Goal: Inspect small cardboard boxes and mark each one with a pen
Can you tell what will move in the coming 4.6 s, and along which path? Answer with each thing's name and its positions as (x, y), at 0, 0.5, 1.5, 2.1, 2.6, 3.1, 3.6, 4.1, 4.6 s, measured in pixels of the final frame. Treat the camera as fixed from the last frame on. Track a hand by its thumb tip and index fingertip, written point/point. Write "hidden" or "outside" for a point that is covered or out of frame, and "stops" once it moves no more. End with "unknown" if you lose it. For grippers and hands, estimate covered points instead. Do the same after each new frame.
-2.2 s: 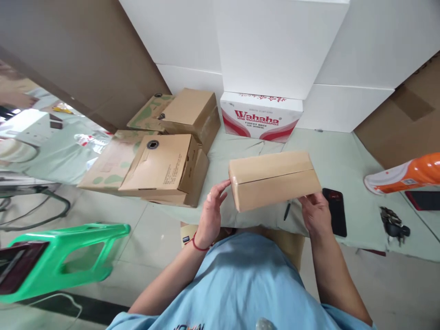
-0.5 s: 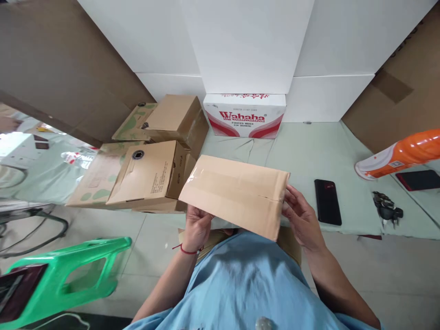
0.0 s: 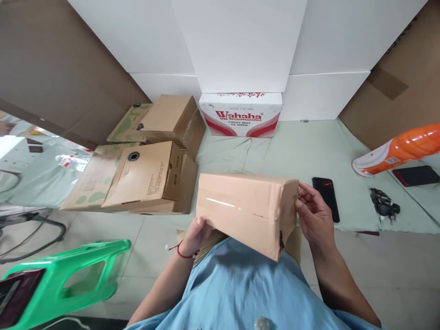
small taped cardboard box: (247, 211) (247, 208) (243, 189) (244, 188) (239, 188) (238, 187) (237, 187) (239, 187) (241, 187)
pen: (278, 204) (278, 204) (281, 199) (308, 169) (246, 166) (248, 158) (246, 159) (239, 164) (241, 165)
left hand: (199, 212)/(211, 206) (201, 197)/(216, 196) (234, 237)/(226, 203) (240, 220)/(245, 206) (236, 221)/(243, 209) (237, 219)/(244, 207) (236, 218)/(244, 207) stops
right hand: (296, 200)/(299, 183) (278, 216)/(277, 194) (281, 195)/(288, 198) (289, 168)/(297, 168) (231, 171)/(235, 172) (234, 162)/(239, 166) (233, 163)/(236, 168) (224, 169)/(225, 168) (224, 170)/(227, 171)

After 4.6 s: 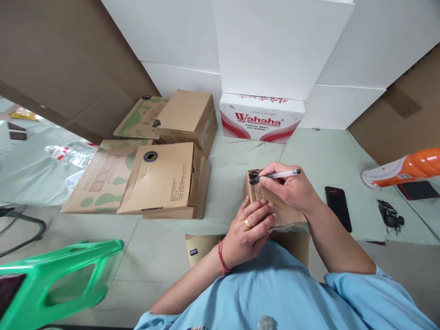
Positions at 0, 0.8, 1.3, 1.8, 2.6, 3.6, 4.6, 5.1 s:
small taped cardboard box: (274, 198) (281, 197) (283, 197) (278, 198) (290, 181) (263, 200) (248, 195) (282, 187)
pen: (276, 175) (303, 207) stops
black smartphone: (338, 208) (338, 208) (337, 206) (326, 204) (275, 199) (337, 208) (351, 216) (351, 216)
left hand: (266, 230)/(279, 216) (268, 227)/(279, 215) (269, 226)/(280, 215) (268, 228)/(279, 216) (270, 230)/(282, 225) (249, 230)/(256, 219) unknown
right hand: (259, 180)/(259, 180) (310, 204)/(313, 209) (324, 210)/(344, 211) unknown

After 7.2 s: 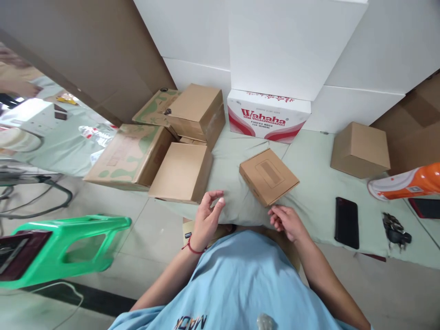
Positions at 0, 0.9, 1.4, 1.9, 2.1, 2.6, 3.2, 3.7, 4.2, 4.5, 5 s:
flat printed cardboard box: (269, 177) (259, 183) (260, 186) (284, 187) (259, 190) (280, 209) (250, 201) (253, 196) (252, 198) (253, 195) (253, 194)
pen: (282, 213) (282, 213) hidden hidden hidden hidden (282, 212) (279, 210) (308, 212) (286, 211) (273, 209)
left hand: (223, 197)/(222, 195) (229, 185)/(243, 192) (245, 207)/(237, 200) (250, 220)/(242, 200) (239, 213)/(231, 198) (244, 213)/(236, 198) (238, 201)/(228, 190) (240, 198)/(230, 189) (259, 222)/(262, 219) (264, 220)/(266, 217) (263, 219)/(265, 218)
right hand: (269, 204)/(270, 214) (292, 194)/(283, 188) (297, 202)/(287, 196) (319, 215)/(305, 204) (304, 231)/(297, 213) (302, 217)/(289, 206) (281, 200)/(282, 193) (279, 214)/(283, 215) (297, 208)/(301, 208) (276, 206)/(275, 207) (268, 205)/(267, 207)

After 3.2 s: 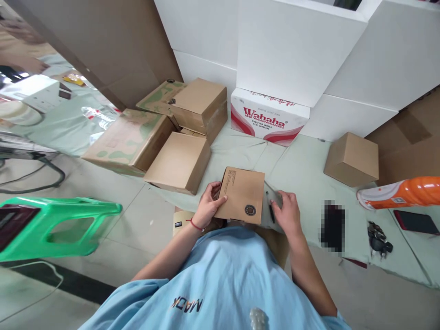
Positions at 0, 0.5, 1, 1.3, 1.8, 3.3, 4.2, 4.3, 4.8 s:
pen: (271, 209) (269, 208) (297, 209) (276, 205) (265, 203) (284, 202) stops
black smartphone: (333, 226) (333, 226) (333, 226) (333, 226) (333, 226) (333, 226) (332, 223) (331, 224) (282, 216)
left hand: (230, 194)/(222, 184) (233, 192)/(223, 184) (248, 217)/(251, 214) (253, 215)/(255, 214) (252, 214)/(255, 214) (248, 214)/(253, 213) stops
right hand: (272, 200)/(274, 192) (269, 212)/(273, 214) (286, 207)/(290, 208) (266, 203)/(265, 204) (258, 202)/(257, 204) (283, 204)/(292, 218) (319, 225)/(342, 235) (317, 226)/(340, 233) (275, 226)/(293, 213)

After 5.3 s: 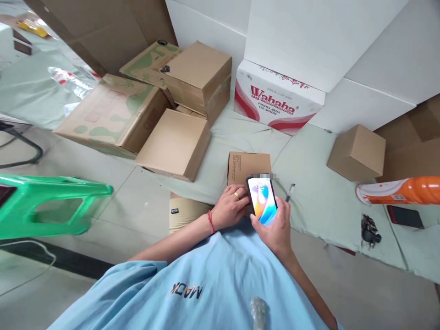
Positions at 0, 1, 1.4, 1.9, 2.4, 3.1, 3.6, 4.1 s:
flat printed cardboard box: (249, 176) (249, 178) (245, 175) (309, 160) (324, 140) stops
plain taped cardboard box: (174, 144) (174, 144) (174, 144) (174, 144) (174, 144) (226, 161) (242, 162) (236, 165)
black smartphone: (263, 201) (302, 206) stops
left hand: (247, 203)/(251, 204) (232, 200)/(236, 190) (226, 186)/(227, 178) (243, 199)/(246, 196) (199, 189)/(201, 186) (218, 196)/(215, 182) (228, 198)/(236, 184) unknown
right hand: (253, 213)/(272, 196) (293, 206)/(311, 204) (259, 195)/(263, 183) (317, 179)/(325, 179) (332, 164)/(340, 163) (254, 177)/(254, 170) (269, 180)/(253, 188) (262, 196)/(256, 188)

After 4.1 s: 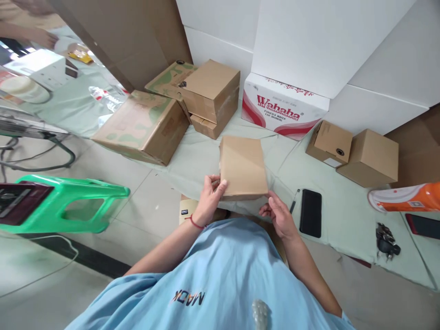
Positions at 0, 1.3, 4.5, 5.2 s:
plain taped cardboard box: (243, 168) (254, 181) (261, 187) (235, 195)
right hand: (269, 198)/(262, 191) (291, 199)/(290, 187) (297, 213)/(299, 208) (289, 202)/(295, 204)

